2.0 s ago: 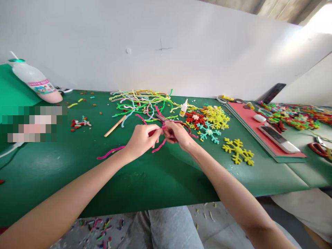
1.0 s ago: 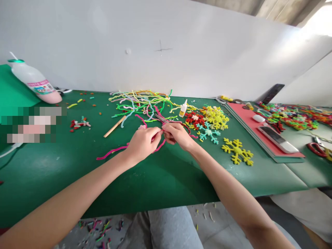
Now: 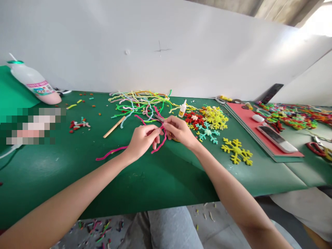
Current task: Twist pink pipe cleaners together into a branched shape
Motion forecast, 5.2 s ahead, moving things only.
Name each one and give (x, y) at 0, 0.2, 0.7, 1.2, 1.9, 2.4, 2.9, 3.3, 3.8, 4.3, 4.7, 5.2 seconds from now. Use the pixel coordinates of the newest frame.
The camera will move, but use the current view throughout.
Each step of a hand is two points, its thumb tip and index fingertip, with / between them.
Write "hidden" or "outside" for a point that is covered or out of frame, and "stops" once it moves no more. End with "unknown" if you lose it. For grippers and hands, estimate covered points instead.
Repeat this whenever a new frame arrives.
left hand: (162, 130)/(160, 140) (162, 129)/(159, 140) (159, 132)/(157, 140) (160, 131)/(157, 141) (163, 130)/(159, 140) (160, 123)/(160, 127) (158, 123)/(157, 126) (159, 129)/(157, 133) (162, 131)/(159, 135) (163, 130)/(159, 133) stops
right hand: (164, 123)/(166, 127) (163, 123)/(164, 128) (162, 128)/(168, 133) (163, 124)/(169, 131) (161, 125)/(164, 129) (157, 128)/(158, 136) (158, 129)/(159, 134) (162, 132)/(160, 135) (163, 129)/(162, 130) (160, 129)/(164, 133) stops

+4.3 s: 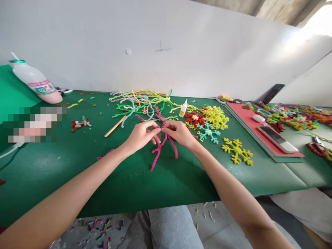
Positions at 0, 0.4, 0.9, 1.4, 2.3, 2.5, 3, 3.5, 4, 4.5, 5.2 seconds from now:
twisted pink pipe cleaner bundle: (162, 131) (161, 134) (162, 133) (162, 131) (160, 135) (159, 136) (160, 137) (160, 138) (160, 139) (157, 136) (160, 136)
left hand: (164, 130)/(160, 132) (164, 128)/(160, 131) (164, 127)/(159, 131) (163, 127)/(159, 131) (162, 131)/(158, 135) (162, 132)/(159, 136) (162, 134)/(156, 138) (165, 135)/(159, 138) (163, 135)/(158, 139) (162, 133)/(158, 135) (162, 131)/(158, 135)
right hand: (161, 129)/(165, 133) (162, 130)/(163, 131) (162, 131)/(164, 131) (160, 130)/(164, 129) (162, 130)/(161, 129) (162, 132)/(161, 133) (163, 133)/(161, 136) (164, 134)/(166, 140) (164, 136)/(171, 138) (162, 133)/(162, 137) (162, 130)/(168, 136)

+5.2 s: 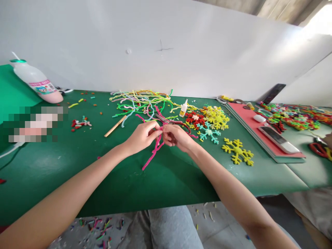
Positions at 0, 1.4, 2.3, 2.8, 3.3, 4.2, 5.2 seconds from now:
twisted pink pipe cleaner bundle: (160, 136) (160, 136) (159, 137) (159, 133) (160, 132) (160, 129) (158, 130)
left hand: (162, 131)/(158, 135) (161, 133)/(158, 137) (162, 136)/(159, 139) (162, 127)/(158, 134) (162, 127)/(160, 134) (161, 123)/(160, 127) (160, 123)/(156, 128)
right hand: (162, 130)/(168, 136) (163, 131)/(169, 136) (164, 131)/(169, 136) (162, 127)/(166, 135) (164, 127)/(165, 135) (161, 130)/(165, 137) (160, 130)/(162, 138)

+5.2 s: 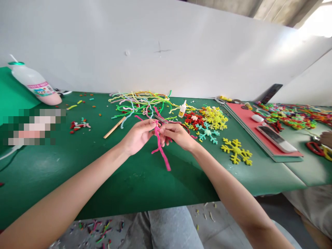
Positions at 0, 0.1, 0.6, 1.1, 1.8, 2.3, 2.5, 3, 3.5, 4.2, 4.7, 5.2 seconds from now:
twisted pink pipe cleaner bundle: (157, 131) (158, 131) (157, 130) (159, 129) (161, 128) (161, 130) (161, 129) (160, 128) (160, 131) (160, 132) (161, 136) (157, 133)
left hand: (159, 124)/(155, 130) (160, 125)/(154, 130) (159, 123)/(155, 128) (161, 128)/(158, 132) (162, 128)/(159, 132) (163, 128)/(157, 130) (162, 128)/(156, 130) (163, 128)/(157, 131) (161, 128)/(155, 132) (162, 131)/(158, 134) (160, 134)/(159, 138) (159, 130)/(156, 133)
right hand: (159, 131)/(161, 139) (157, 133)/(155, 139) (157, 129)/(155, 137) (162, 128)/(160, 133) (163, 127)/(164, 131) (163, 129)/(163, 130) (162, 127)/(166, 130) (160, 126)/(163, 130) (164, 129)/(158, 126) (164, 132)/(162, 135) (165, 137)/(167, 138) (161, 132)/(158, 133)

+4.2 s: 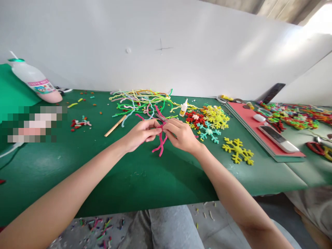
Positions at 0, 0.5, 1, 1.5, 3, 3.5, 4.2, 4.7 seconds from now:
right hand: (165, 130)/(163, 133) (166, 136)/(168, 137) (163, 131)/(159, 131) (163, 130)/(165, 137) (166, 132)/(169, 137) (163, 126)/(167, 135) (164, 124)/(167, 135) (163, 130)/(173, 135)

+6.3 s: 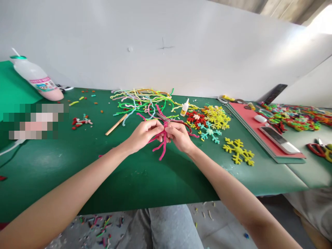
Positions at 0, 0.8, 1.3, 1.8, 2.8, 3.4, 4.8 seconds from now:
left hand: (166, 127)/(163, 134) (168, 130)/(164, 134) (166, 129)/(163, 133) (164, 124)/(162, 131) (169, 134)/(165, 136) (166, 129)/(162, 133) (161, 126)/(163, 127)
right hand: (164, 128)/(170, 137) (165, 130)/(172, 137) (164, 129)/(170, 136) (166, 125)/(172, 134) (166, 127)/(169, 131) (167, 122)/(172, 133) (166, 125)/(166, 129)

